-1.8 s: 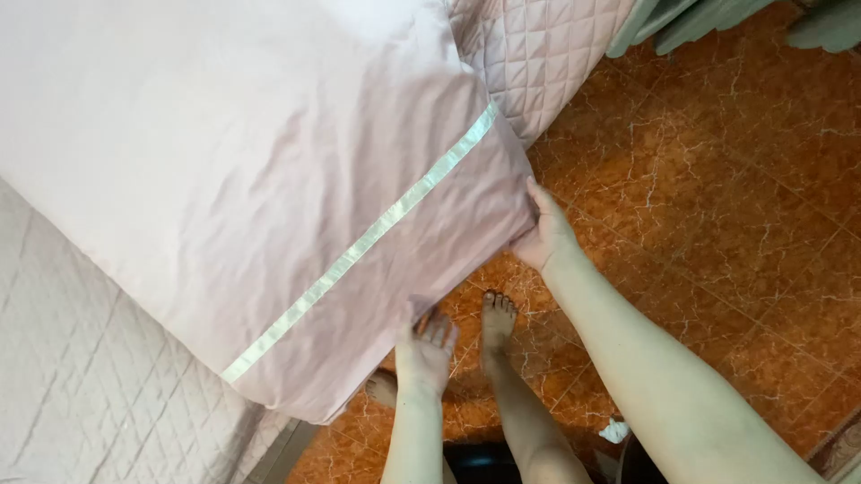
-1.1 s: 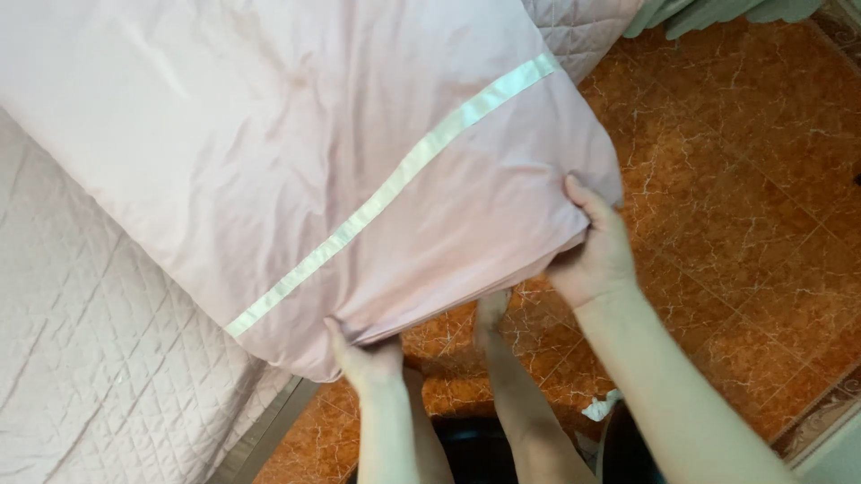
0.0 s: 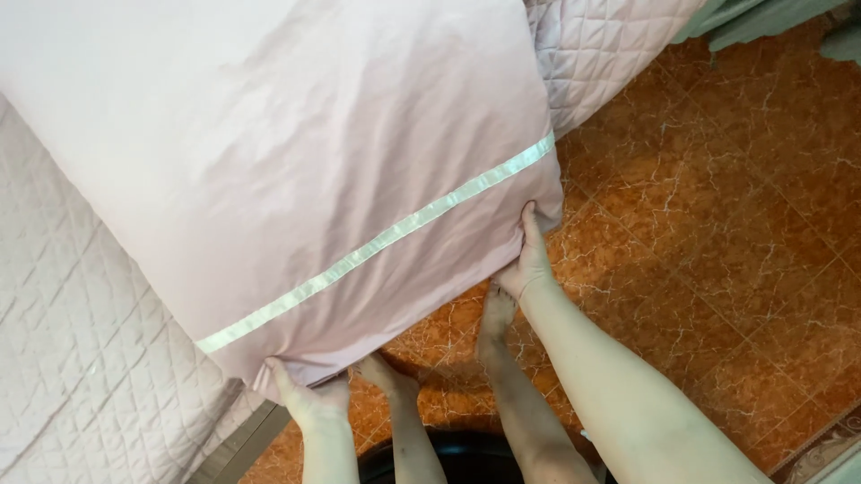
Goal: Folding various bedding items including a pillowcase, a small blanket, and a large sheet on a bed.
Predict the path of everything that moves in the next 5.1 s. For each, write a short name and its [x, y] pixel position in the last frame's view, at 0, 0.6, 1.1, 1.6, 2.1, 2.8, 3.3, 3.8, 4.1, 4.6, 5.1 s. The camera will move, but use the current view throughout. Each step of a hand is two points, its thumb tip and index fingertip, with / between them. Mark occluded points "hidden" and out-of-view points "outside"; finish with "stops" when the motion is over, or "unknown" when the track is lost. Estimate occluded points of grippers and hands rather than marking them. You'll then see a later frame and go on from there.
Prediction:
pink satin quilt with white stripe: [296, 134] [315, 157] [326, 143] [208, 80] [164, 130] hidden outside [109, 258] [102, 268] outside [47, 170]
left hand: [267, 360]/[281, 358] [264, 363]/[281, 349] [264, 375]/[295, 360] [151, 380]/[176, 351] outside unknown
right hand: [531, 203]/[502, 208] [522, 207]/[495, 204] [546, 245]/[537, 232] [544, 213]/[544, 213] [472, 232]/[466, 226] unknown

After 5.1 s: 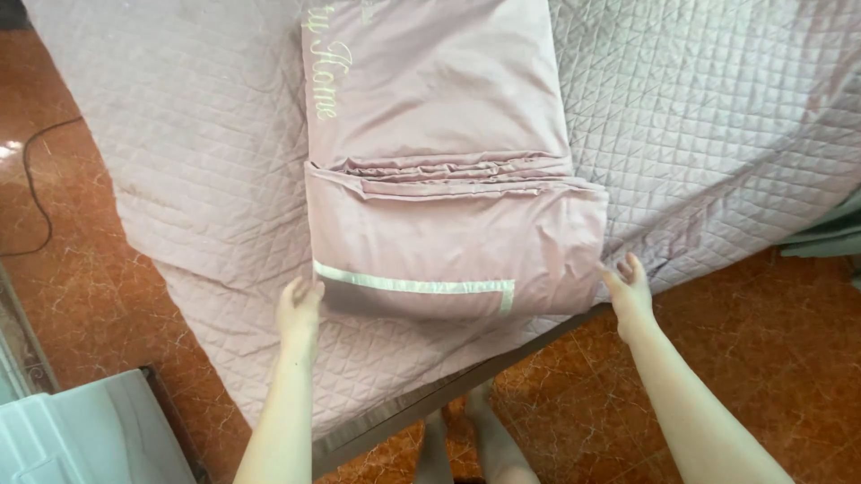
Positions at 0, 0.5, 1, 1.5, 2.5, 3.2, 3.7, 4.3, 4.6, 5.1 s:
pink satin quilt with white stripe: [447, 168] [456, 197] [452, 222] [452, 230] [449, 221] [444, 201] [446, 201] [448, 201] [449, 206] [453, 218]
left hand: [317, 283]/[306, 275] [340, 286]/[323, 296] [352, 281]/[326, 256] [387, 252]/[383, 240] [383, 216]/[378, 214] [382, 184]/[363, 183] [377, 175]/[366, 183] [396, 197]/[356, 173] [393, 195]/[355, 171] [381, 206]/[346, 176]
right hand: [601, 264]/[627, 251] [579, 255]/[587, 250] [595, 269]/[603, 259] [529, 243]/[534, 225] [514, 218]/[535, 218] [509, 163]/[520, 172] [512, 160]/[521, 171] [517, 157]/[526, 168] [477, 193]/[477, 182] [561, 194]/[591, 163]

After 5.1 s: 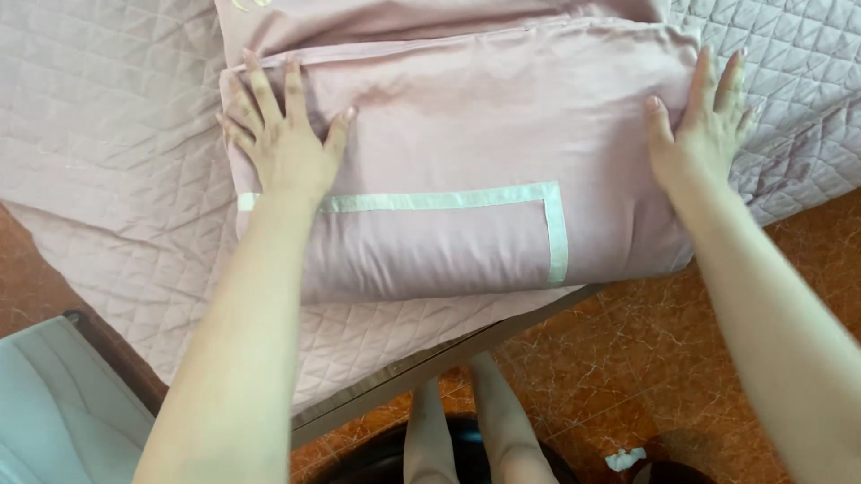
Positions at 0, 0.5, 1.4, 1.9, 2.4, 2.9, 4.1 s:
pink satin quilt with white stripe: [464, 134] [468, 147] [466, 128] [482, 224] [473, 165] [457, 134] [450, 118]
left hand: [353, 115]/[288, 57] [347, 291]/[386, 229] [373, 277]/[390, 219] [351, 420]/[385, 359] [285, 94]/[286, 41] [233, 131]/[215, 134] [363, 61]/[305, 4]
right hand: [649, 102]/[712, 45] [541, 294]/[516, 215] [560, 265]/[537, 214] [646, 400]/[590, 351] [665, 63]/outside [632, 106]/[681, 79] [539, 75]/[577, 11]

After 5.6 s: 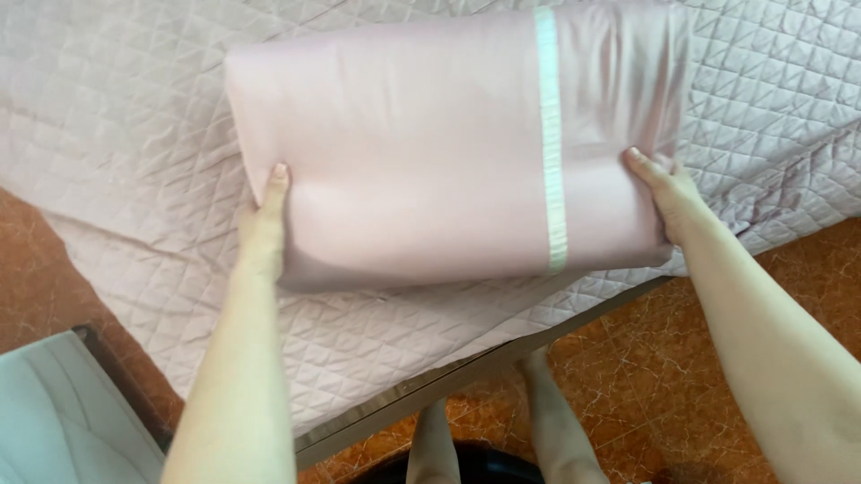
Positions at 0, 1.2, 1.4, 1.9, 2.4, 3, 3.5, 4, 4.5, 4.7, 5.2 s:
pink satin quilt with white stripe: [464, 148] outside outside outside outside outside hidden hidden hidden hidden hidden
left hand: [280, 168]/[271, 174] outside/[538, 35] outside outside [791, 26]/[752, 6] [632, 181]/[612, 166] [458, 376]/[447, 354] outside outside outside outside
right hand: [623, 152]/[637, 157] outside outside outside outside [734, 169]/[696, 163] [541, 321]/[510, 323] outside outside outside outside

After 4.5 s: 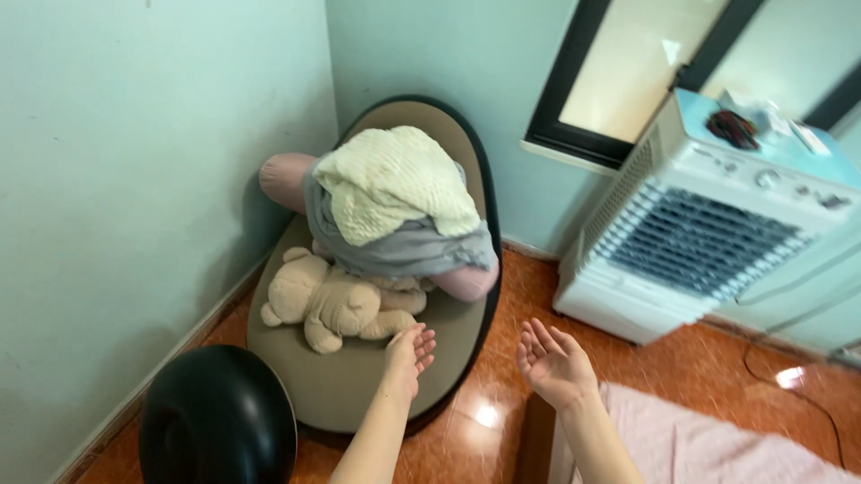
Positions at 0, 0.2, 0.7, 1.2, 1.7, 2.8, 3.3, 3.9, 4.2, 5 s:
small cream blanket with orange spots: [393, 184] [393, 184] [393, 184] [408, 173] [452, 125] [701, 359] [563, 353] [501, 263] [528, 289] [502, 324]
left hand: [418, 332]/[425, 329] [402, 292]/[406, 295] [409, 243]/[413, 245] [404, 209]/[395, 219] [441, 96]/[445, 94] [683, 338]/[676, 316] [504, 253]/[500, 238] [213, 271]/[204, 273] [238, 288]/[256, 251] [466, 183]/[465, 191]
right hand: [554, 335]/[537, 326] [517, 286]/[501, 281] [500, 239]/[486, 237] [514, 211]/[504, 211] [495, 197]/[466, 211] [782, 293]/[752, 275] [731, 341]/[721, 333] [754, 86]/[732, 84] [764, 128]/[741, 125] [671, 175]/[653, 193]

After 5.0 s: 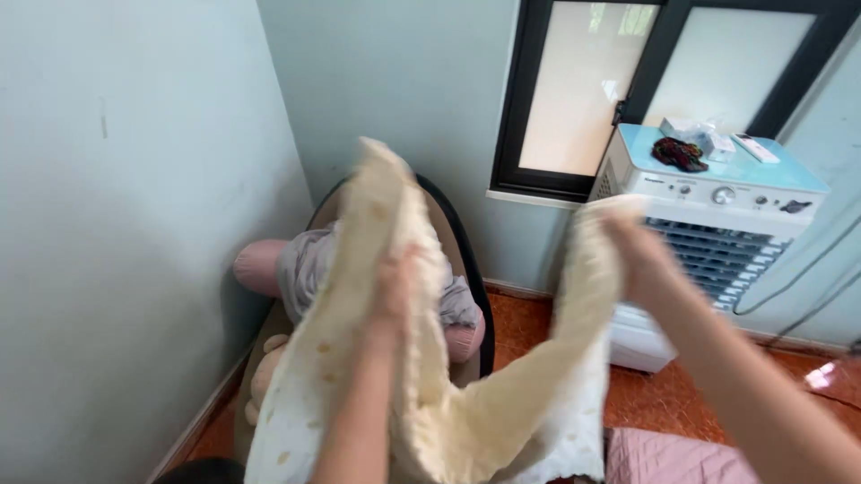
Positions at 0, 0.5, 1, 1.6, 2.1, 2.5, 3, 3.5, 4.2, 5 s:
small cream blanket with orange spots: [464, 403] [502, 439] [501, 462] [492, 461] [511, 444] [552, 408] [599, 403] [516, 352] [527, 352] outside
left hand: [414, 251]/[417, 258] [489, 343]/[509, 350] [529, 358]/[540, 356] [537, 360]/[535, 360] [553, 346]/[557, 332] [509, 413]/[500, 392] [452, 423]/[455, 414] [360, 262]/[362, 248] [368, 223]/[381, 228] [820, 142]/[845, 153]
right hand: [608, 216]/[599, 233] [513, 358]/[499, 367] [544, 377]/[538, 351] [548, 393]/[535, 347] [574, 356]/[565, 354] [685, 270]/[680, 270] [770, 274]/[763, 274] [747, 284]/[745, 280] [758, 273]/[752, 273] outside

